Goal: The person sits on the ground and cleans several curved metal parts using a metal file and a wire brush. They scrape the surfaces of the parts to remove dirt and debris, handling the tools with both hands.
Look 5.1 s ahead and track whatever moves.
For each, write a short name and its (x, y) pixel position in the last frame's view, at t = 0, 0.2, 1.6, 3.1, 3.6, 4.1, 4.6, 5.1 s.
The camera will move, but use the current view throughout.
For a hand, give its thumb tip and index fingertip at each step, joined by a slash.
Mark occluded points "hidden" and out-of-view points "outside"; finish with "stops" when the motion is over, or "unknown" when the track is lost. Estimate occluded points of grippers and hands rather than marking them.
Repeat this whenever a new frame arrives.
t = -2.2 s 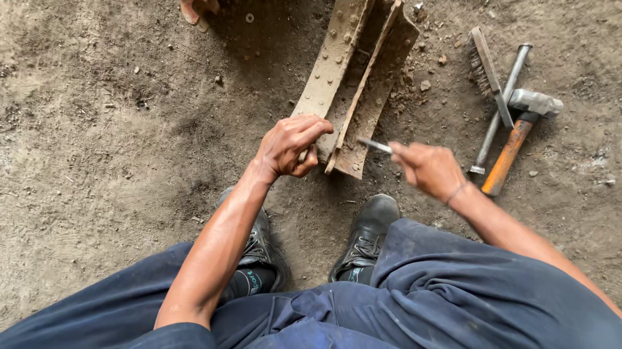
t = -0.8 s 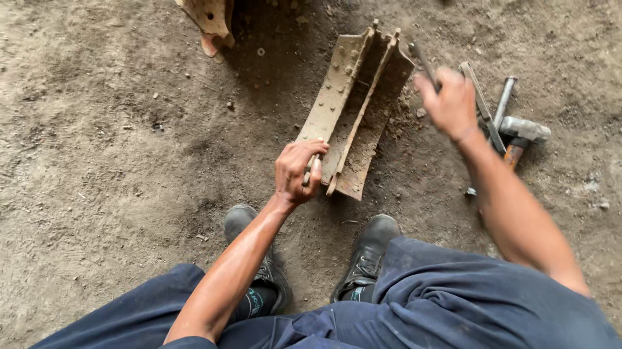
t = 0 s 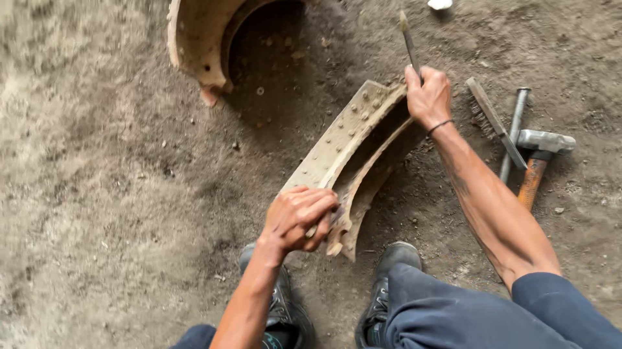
curved metal brake shoe: (352, 163) (358, 164) (324, 107) (318, 135) (313, 126) (319, 130) (317, 130) (319, 124)
metal file: (410, 47) (439, 44) (484, 61) (379, 154) (345, 195) (351, 166) (352, 205) (364, 194)
left hand: (322, 219)/(331, 205) (327, 220)/(336, 209) (336, 197)/(332, 189) (294, 196)/(282, 157) (312, 174)/(291, 156) (313, 182)/(299, 165) (316, 179)/(293, 161) (290, 176)/(290, 184)
right hand: (407, 68)/(413, 83) (430, 66)/(424, 86) (460, 73)/(450, 64) (395, 171)/(388, 158) (364, 207)/(357, 197) (367, 181)/(362, 177) (369, 212)/(366, 204) (376, 207)/(374, 192)

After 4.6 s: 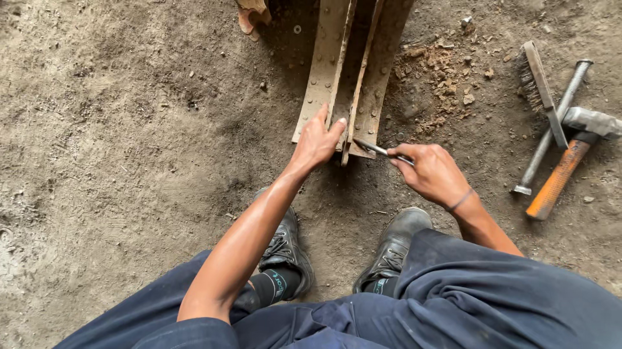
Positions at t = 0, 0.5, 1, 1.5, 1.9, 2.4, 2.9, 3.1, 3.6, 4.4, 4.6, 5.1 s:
curved metal brake shoe: (352, 68) (353, 67) (351, 50) (398, 56) (415, 73) (404, 83) (400, 86) (400, 85) (402, 83) (409, 79) (415, 70) (406, 78)
metal file: (377, 150) (391, 142) (427, 126) (510, 99) (505, 106) (503, 105) (502, 105) (503, 105) (506, 104) (503, 107) (513, 103) (513, 60)
left hand: (342, 122)/(320, 103) (314, 121)/(311, 131) (311, 107)/(310, 120) (333, 110)/(324, 101) (358, 134)/(344, 116) (324, 110)/(343, 118) (337, 119)/(341, 126) (338, 127)/(343, 124) (342, 128)/(345, 122) (341, 130)/(347, 122) (345, 116)/(345, 97) (381, 86)/(385, 55)
right hand: (394, 160)/(391, 152) (402, 156)/(402, 142) (442, 148)/(444, 135) (509, 136)/(518, 121) (506, 136)/(515, 122) (504, 134)/(509, 122) (506, 132)/(509, 120) (505, 132)/(509, 120) (506, 130)/(511, 120) (505, 134)/(511, 124) (515, 126)/(522, 110) (538, 45)/(542, 57)

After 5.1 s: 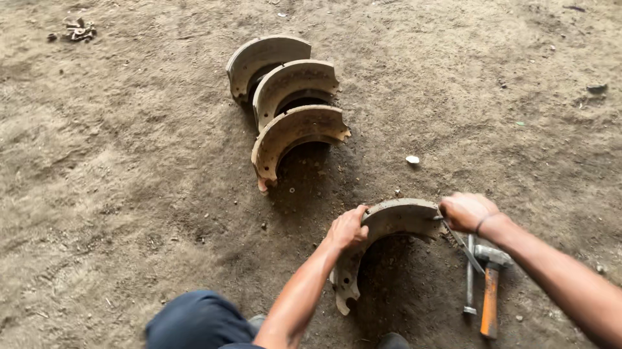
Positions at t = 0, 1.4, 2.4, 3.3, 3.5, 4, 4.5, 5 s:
metal file: (440, 217) (438, 207) (442, 207) (444, 209) (446, 208) (438, 240) (403, 245) (446, 241)
left hand: (366, 227)/(366, 208) (362, 222)/(364, 204) (363, 223)/(364, 207) (368, 225)/(368, 208) (365, 228)/(368, 213) (374, 219)/(368, 209) (373, 212)/(370, 212) (374, 212)/(371, 212)
right hand: (451, 210)/(454, 217) (443, 206)/(446, 197) (446, 204)/(452, 197) (449, 205)/(451, 196) (448, 207)/(451, 196) (444, 255)/(440, 242) (418, 264)/(410, 252) (445, 260)/(440, 247)

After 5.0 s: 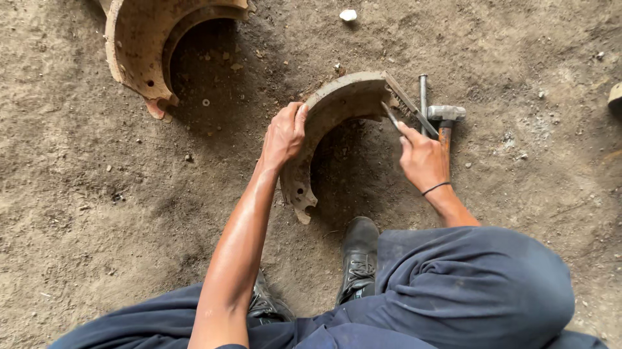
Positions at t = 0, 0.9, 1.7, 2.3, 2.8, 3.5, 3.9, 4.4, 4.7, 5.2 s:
curved metal brake shoe: (324, 113) (326, 115) (287, 119) stops
metal file: (393, 117) (393, 117) (393, 124) (331, 117) (333, 117) (300, 124) (313, 126) (314, 129) (293, 143) (310, 131)
left hand: (304, 106)/(302, 106) (308, 108)/(306, 107) (262, 74)/(230, 78) (258, 64)/(248, 73) (219, 53)/(203, 53) (204, 47)/(186, 56) (202, 48)/(184, 47) unknown
right hand: (394, 140)/(387, 126) (399, 143)/(392, 128) (406, 135)/(401, 122) (328, 132)/(329, 123) (335, 133)/(336, 124) (310, 138)/(309, 131) (322, 139)/(322, 126) (311, 144)/(313, 132) (312, 154)/(304, 141) (316, 151)/(311, 141)

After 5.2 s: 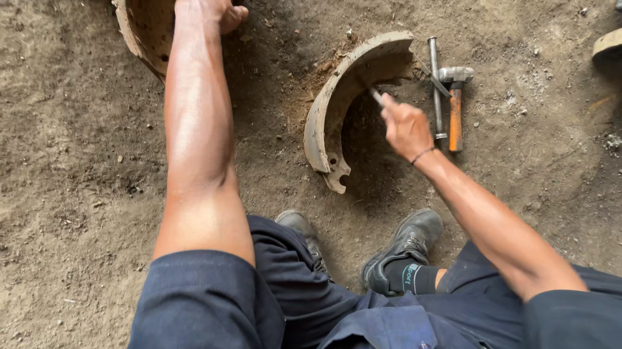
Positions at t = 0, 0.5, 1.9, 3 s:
metal file: (375, 95) (357, 137) (376, 100) (539, 104)
right hand: (384, 115)/(375, 105) (389, 142)/(376, 130) (384, 116)/(388, 110) (543, 137)/(550, 106)

